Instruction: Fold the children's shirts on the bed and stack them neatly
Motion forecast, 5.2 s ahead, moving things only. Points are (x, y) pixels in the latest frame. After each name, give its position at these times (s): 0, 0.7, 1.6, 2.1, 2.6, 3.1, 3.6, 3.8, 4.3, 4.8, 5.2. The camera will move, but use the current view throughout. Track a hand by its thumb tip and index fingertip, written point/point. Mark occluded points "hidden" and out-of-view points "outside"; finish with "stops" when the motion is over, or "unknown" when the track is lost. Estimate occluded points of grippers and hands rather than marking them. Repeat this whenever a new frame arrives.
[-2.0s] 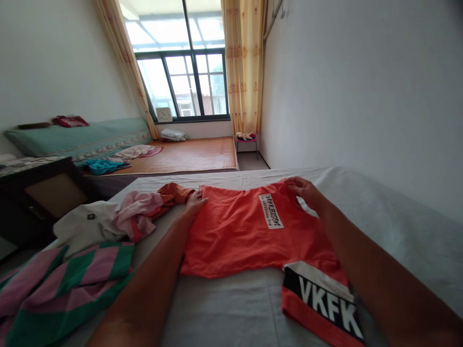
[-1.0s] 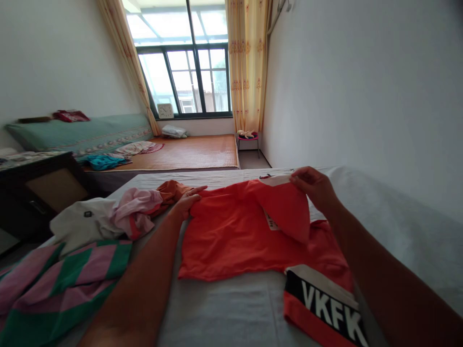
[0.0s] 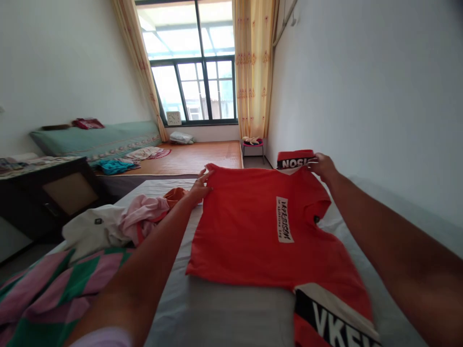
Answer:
red T-shirt with white lettering: (257, 227) (263, 239) (270, 255) (264, 222) (266, 223) (267, 229) (267, 224) (267, 224) (262, 224) (266, 231) (267, 232)
left hand: (215, 188)/(213, 172) (199, 287)/(212, 277) (195, 281)/(201, 279) (213, 216)/(209, 207) (208, 222)/(211, 206) (211, 230)/(214, 219) (253, 253)/(262, 251) (254, 253)/(262, 252) (297, 260)/(296, 239) (196, 244)/(193, 237) (205, 247)/(205, 236)
right hand: (298, 164)/(301, 157) (331, 244)/(328, 230) outside/(378, 340) (321, 211)/(323, 217) (335, 233)/(327, 222) (335, 226)/(329, 225) (319, 236)/(317, 225) (318, 235)/(316, 228) (299, 245)/(290, 231) (297, 255)/(289, 231) (310, 272)/(290, 248)

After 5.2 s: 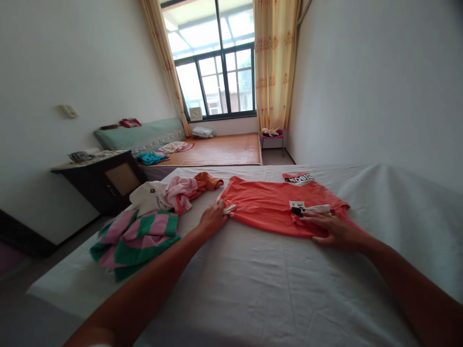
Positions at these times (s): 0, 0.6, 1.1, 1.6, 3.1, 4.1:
left hand: (227, 214)/(226, 207) (199, 206)/(205, 206) (206, 208)/(209, 210) (219, 221)/(221, 220) (212, 226)/(216, 222) (215, 197)/(217, 192)
right hand: (316, 238)/(299, 220) (327, 231)/(301, 220) (322, 226)/(303, 220) (323, 229)/(303, 222) (321, 231)/(302, 222) (316, 227)/(308, 226)

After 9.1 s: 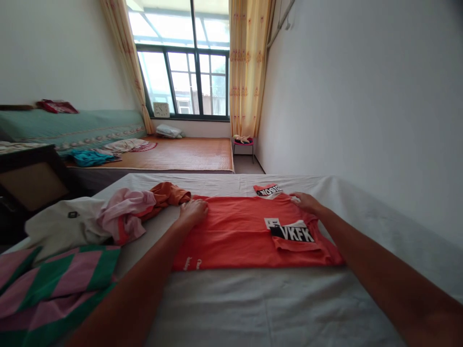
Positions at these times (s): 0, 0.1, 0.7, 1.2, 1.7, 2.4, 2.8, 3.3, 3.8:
red T-shirt with white lettering: (252, 230) (251, 232) (250, 229) (255, 241) stops
left hand: (207, 207)/(209, 205) (204, 201)/(208, 198) (197, 194)/(201, 194) (189, 229)/(198, 229) (229, 237)/(239, 236) (229, 238)/(236, 237) (209, 224)/(207, 227) (214, 229)/(206, 217) (208, 227)/(194, 219)
right hand: (291, 201)/(289, 197) (288, 197)/(287, 192) (288, 187)/(286, 188) (311, 224)/(303, 224) (301, 215)/(299, 215) (289, 227)/(280, 217) (288, 225)/(280, 228) (282, 230)/(273, 219) (299, 223)/(300, 215)

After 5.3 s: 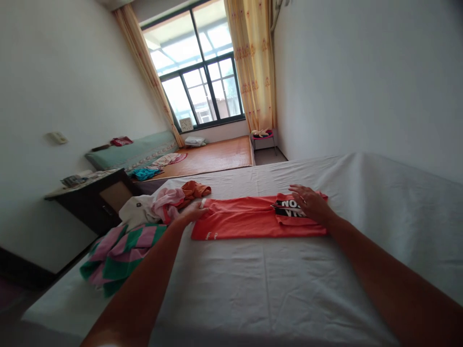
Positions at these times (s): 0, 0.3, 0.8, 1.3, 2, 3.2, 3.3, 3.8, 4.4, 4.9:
red T-shirt with white lettering: (257, 217) (269, 216) (280, 215) (282, 214) (311, 213) (296, 208) (294, 206) (358, 191) (355, 197) (355, 197)
right hand: (294, 195)/(286, 190) (297, 195)/(289, 191) (299, 197)/(290, 194) (315, 188)/(308, 184) (327, 185)/(321, 182) (304, 202)/(305, 200) (301, 201)/(301, 195) (367, 174)/(380, 165) (309, 194)/(306, 187) (263, 210)/(259, 203)

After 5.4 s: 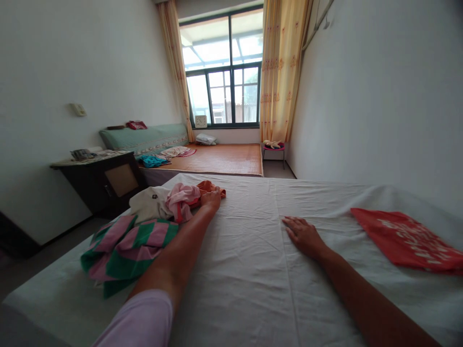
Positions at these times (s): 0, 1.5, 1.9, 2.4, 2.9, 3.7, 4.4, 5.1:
orange cartoon-print T-shirt: (210, 190) (276, 208) (269, 256) (272, 245) (271, 233) (287, 247) (275, 245) (273, 231)
left hand: (221, 196)/(218, 193) (232, 193)/(236, 187) (229, 202)/(235, 200) (235, 207)/(238, 206) (253, 234)/(254, 230) (265, 287)/(270, 291) (235, 206)/(243, 203) (258, 226)/(262, 230)
right hand: (288, 229)/(282, 220) (330, 211)/(327, 209) (341, 206)/(338, 214) (324, 214)/(325, 214) (308, 223)/(304, 214) (347, 223)/(343, 232) (311, 210)/(311, 207) (311, 230)/(304, 217)

